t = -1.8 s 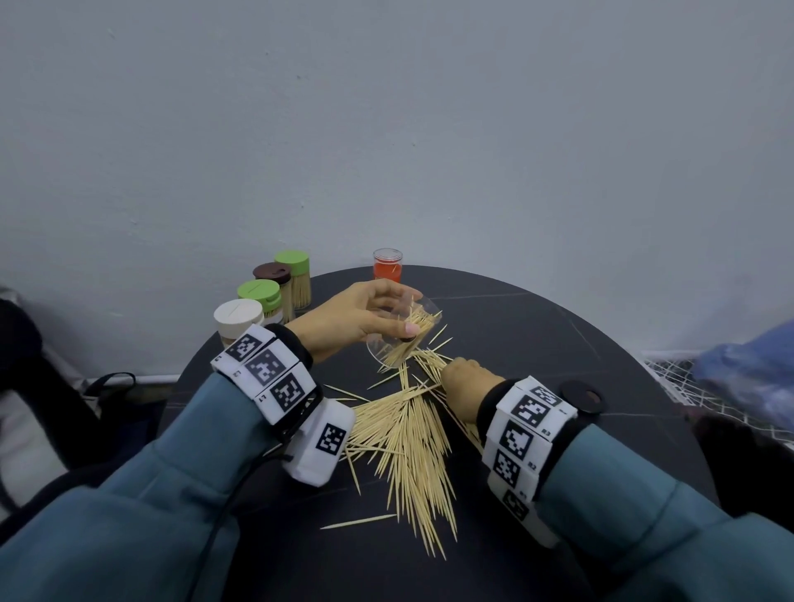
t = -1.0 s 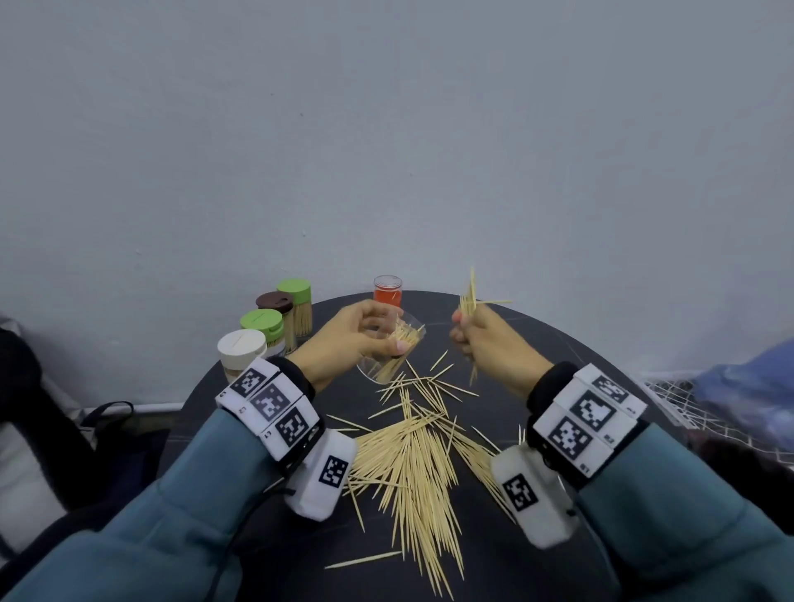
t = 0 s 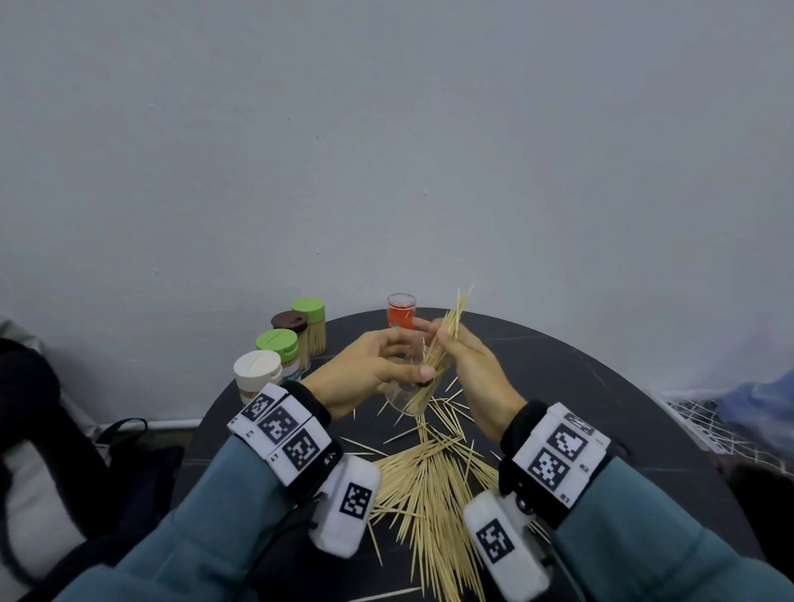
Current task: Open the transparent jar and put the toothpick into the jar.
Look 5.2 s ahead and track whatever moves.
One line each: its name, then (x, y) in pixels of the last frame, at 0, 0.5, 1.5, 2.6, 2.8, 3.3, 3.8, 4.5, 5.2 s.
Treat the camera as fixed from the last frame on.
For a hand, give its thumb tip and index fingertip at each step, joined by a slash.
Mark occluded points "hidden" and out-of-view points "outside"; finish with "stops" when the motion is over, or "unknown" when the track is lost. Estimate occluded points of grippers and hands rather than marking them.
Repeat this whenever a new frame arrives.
transparent plastic jar: (412, 380) (419, 389) (386, 357) (369, 344) (359, 344) (338, 379) (373, 404) (385, 401) (391, 403)
bunch of wooden toothpicks: (442, 344) (438, 373) hidden hidden hidden hidden hidden hidden hidden
bunch of wooden toothpicks: hidden hidden hidden (388, 465) (395, 425) (425, 348) (419, 293) (416, 358) (409, 382)
left hand: (436, 375)/(436, 337) (442, 386)/(442, 351) (398, 351)/(401, 326) (382, 338)/(384, 310) (369, 337)/(374, 309) (354, 378)/(360, 341) (388, 406)/(395, 368) (411, 401)/(410, 369) (414, 404)/(415, 369)
right hand: (439, 330)/(414, 323) (447, 318)/(427, 336) (404, 517)/(365, 448) (421, 451)/(393, 447) (420, 433)/(407, 432) (411, 341)/(405, 346) (406, 291)/(400, 292) (406, 355)/(387, 350) (422, 335)/(400, 340)

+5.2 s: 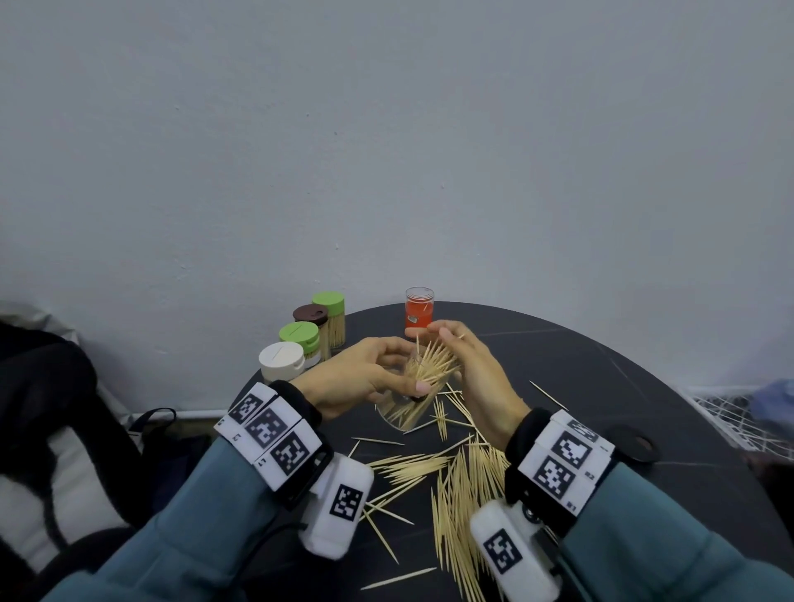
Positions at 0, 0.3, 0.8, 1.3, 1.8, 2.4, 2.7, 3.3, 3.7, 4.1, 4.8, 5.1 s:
transparent plastic jar: (411, 393) (413, 399) (393, 375) (332, 372) (348, 371) (366, 360) (361, 352) (354, 345) (375, 350) (392, 352) (411, 359) (412, 360)
small bunch of wooden toothpicks: hidden hidden (397, 476) (367, 507) (389, 498) hidden hidden hidden hidden hidden hidden hidden
bunch of wooden toothpicks: hidden hidden hidden hidden hidden hidden hidden hidden hidden hidden (445, 438) (431, 448)
left hand: (434, 394)/(434, 360) (434, 397)/(438, 365) (405, 372)/(406, 342) (346, 368)/(350, 337) (361, 367)/(366, 337) (381, 356)/(382, 329) (375, 348)/(375, 321) (371, 339)/(369, 313) (392, 344)/(391, 319) (408, 349)/(407, 324) (428, 357)/(428, 330) (430, 356)/(429, 329)
right hand: (441, 326)/(419, 331) (443, 320)/(404, 325) (436, 336)/(419, 331) (391, 580)/(305, 471) (388, 503)/(374, 489) (449, 424)/(398, 413) (420, 428)/(361, 436) (430, 386)/(372, 387) (488, 404)/(434, 405) (479, 386)/(455, 363) (450, 459)/(432, 408) (441, 447)/(429, 426)

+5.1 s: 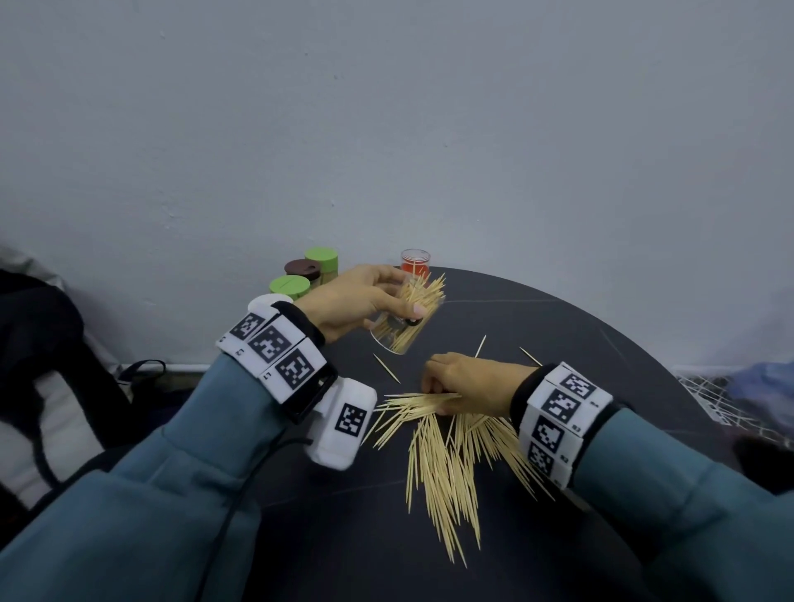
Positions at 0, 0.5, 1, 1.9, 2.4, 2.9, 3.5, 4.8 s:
transparent plastic jar: (406, 317) (404, 318) (398, 304) (391, 293) (394, 295) (405, 302) (402, 303) (390, 295)
bunch of wooden toothpicks: (419, 405) (417, 400) (434, 340) (412, 237) (406, 259) (414, 280) hidden hidden
left hand: (424, 313)/(425, 288) (422, 315)/(423, 289) (416, 301)/(413, 272) (407, 282)/(396, 255) (412, 289)/(404, 257) (421, 299)/(416, 264) (417, 296)/(413, 268) (402, 316)/(402, 269)
right hand: (429, 404)/(419, 384) (448, 397)/(425, 385) (435, 352)/(435, 359) (409, 229)/(390, 223) (398, 257)/(382, 256) (417, 241)/(392, 260) (417, 240)/(389, 246) (399, 287)/(402, 277)

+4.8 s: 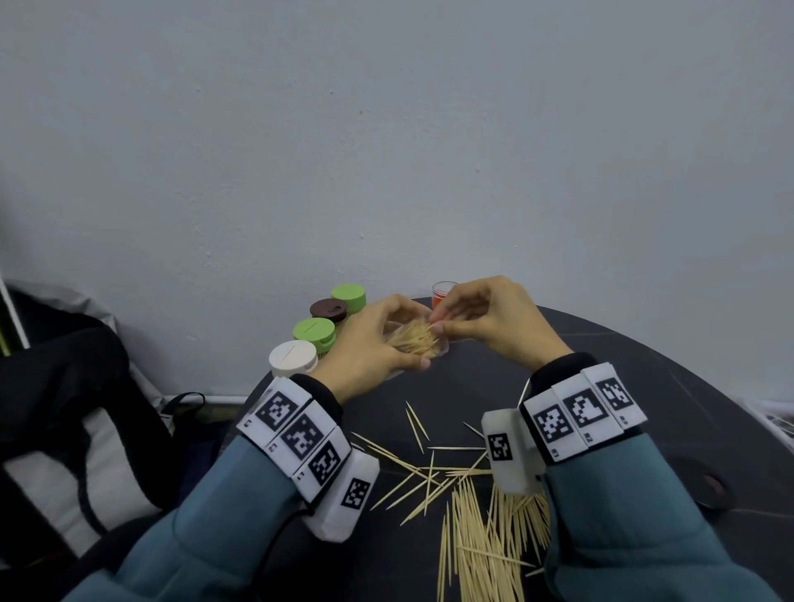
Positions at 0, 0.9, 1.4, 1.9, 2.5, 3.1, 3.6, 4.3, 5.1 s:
transparent plastic jar: (417, 341) (414, 341) (364, 337) (349, 340) (362, 341) (373, 352) (379, 354) (392, 376) (396, 372)
small bunch of wooden toothpicks: hidden hidden (417, 466) (399, 464) (405, 478) (445, 454) (453, 418) (452, 302) (425, 326)
left hand: (431, 364)/(429, 313) (431, 357)/(427, 306) (383, 351)/(374, 298) (370, 355)/(360, 302) (382, 356)/(373, 305) (390, 369)/(385, 316) (397, 371)/(392, 320) (415, 382)/(410, 337) (421, 371)/(410, 329)
right hand: (427, 333)/(430, 322) (428, 319)/(433, 325) (431, 452)/(431, 407) (402, 513)/(361, 449) (413, 474)/(404, 460) (459, 446)/(456, 436) (452, 418)/(451, 413) (455, 269)/(456, 264) (421, 297)/(412, 308)

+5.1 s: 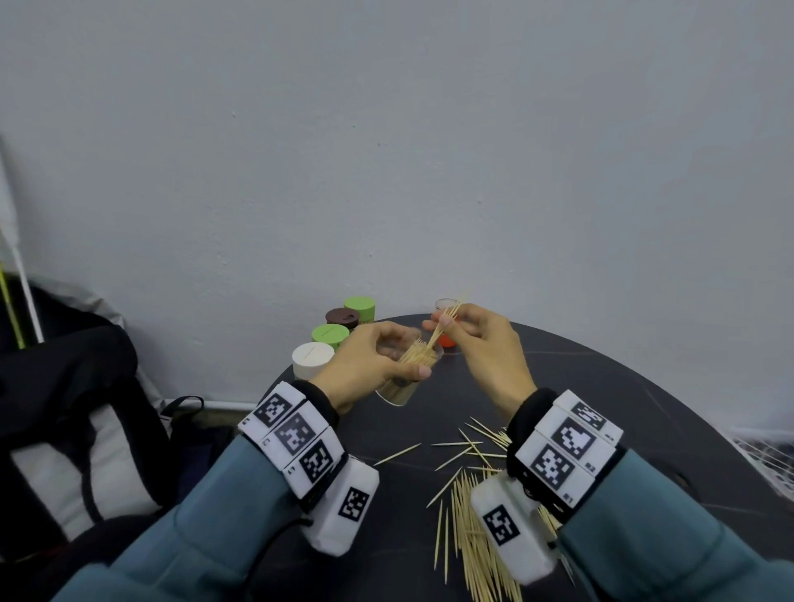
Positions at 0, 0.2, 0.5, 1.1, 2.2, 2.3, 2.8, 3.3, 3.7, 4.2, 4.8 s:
transparent plastic jar: (408, 372) (408, 372) (409, 370) (387, 370) (314, 352) (310, 352) (375, 352) (428, 358) (428, 362) stops
bunch of wooden toothpicks: hidden hidden hidden hidden hidden hidden (482, 533) (482, 533) (481, 534) (450, 511) (447, 487)
left hand: (431, 372)/(422, 336) (432, 368)/(425, 334) (432, 363)/(425, 331) (408, 365)/(402, 333) (331, 348)/(328, 312) (328, 348)/(327, 311) (396, 351)/(392, 315) (445, 360)/(443, 322) (447, 363)/(445, 325) stops
right hand: (435, 307)/(427, 316) (439, 311)/(423, 313) (430, 319)/(415, 300) (403, 323)/(395, 315) (373, 426)/(337, 413) (384, 428)/(349, 414) (466, 451)/(398, 453) (510, 509)/(448, 466) (506, 565)/(437, 488) (459, 508)/(442, 485) (454, 482)/(444, 463)

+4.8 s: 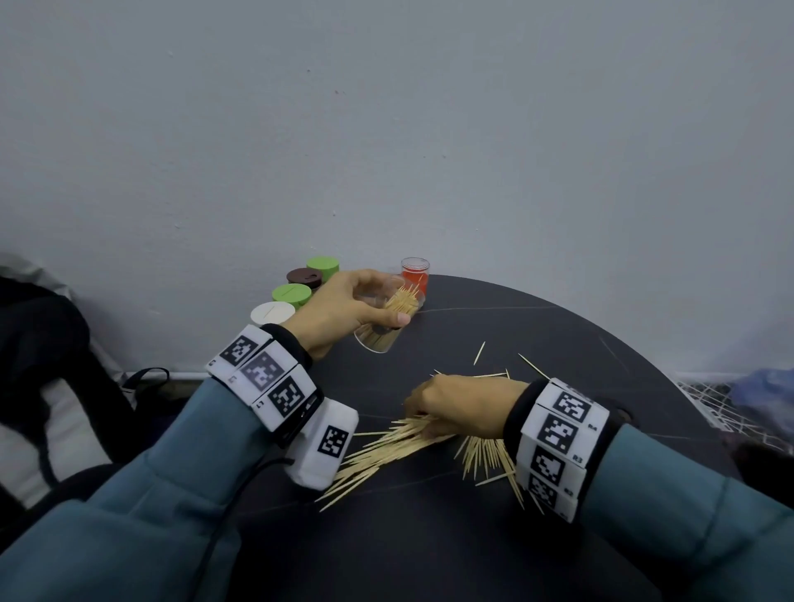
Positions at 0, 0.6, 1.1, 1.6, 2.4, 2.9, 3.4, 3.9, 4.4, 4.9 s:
transparent plastic jar: (388, 319) (374, 313) (392, 340) (391, 342) (399, 351) (403, 350) (402, 346) (398, 347) (398, 338) (410, 338)
bunch of wooden toothpicks: (411, 434) (446, 350) (459, 254) (415, 288) (414, 322) (415, 325) (411, 330) hidden hidden hidden
left hand: (407, 318)/(405, 282) (396, 302)/(386, 275) (408, 353)/(408, 311) (413, 349)/(408, 308) (418, 362)/(420, 320) (422, 357)/(422, 313) (422, 351)/(419, 314) (416, 360)/(419, 318) (413, 353)/(412, 307) (425, 355)/(425, 311)
right hand: (418, 429)/(409, 413) (430, 352)/(435, 360) (451, 240)/(446, 246) (416, 269)/(401, 272) (408, 287)/(384, 287) (435, 290)/(411, 297) (429, 296)/(405, 302) (410, 312)/(398, 291) (445, 321)/(440, 309) (491, 448)/(449, 380)

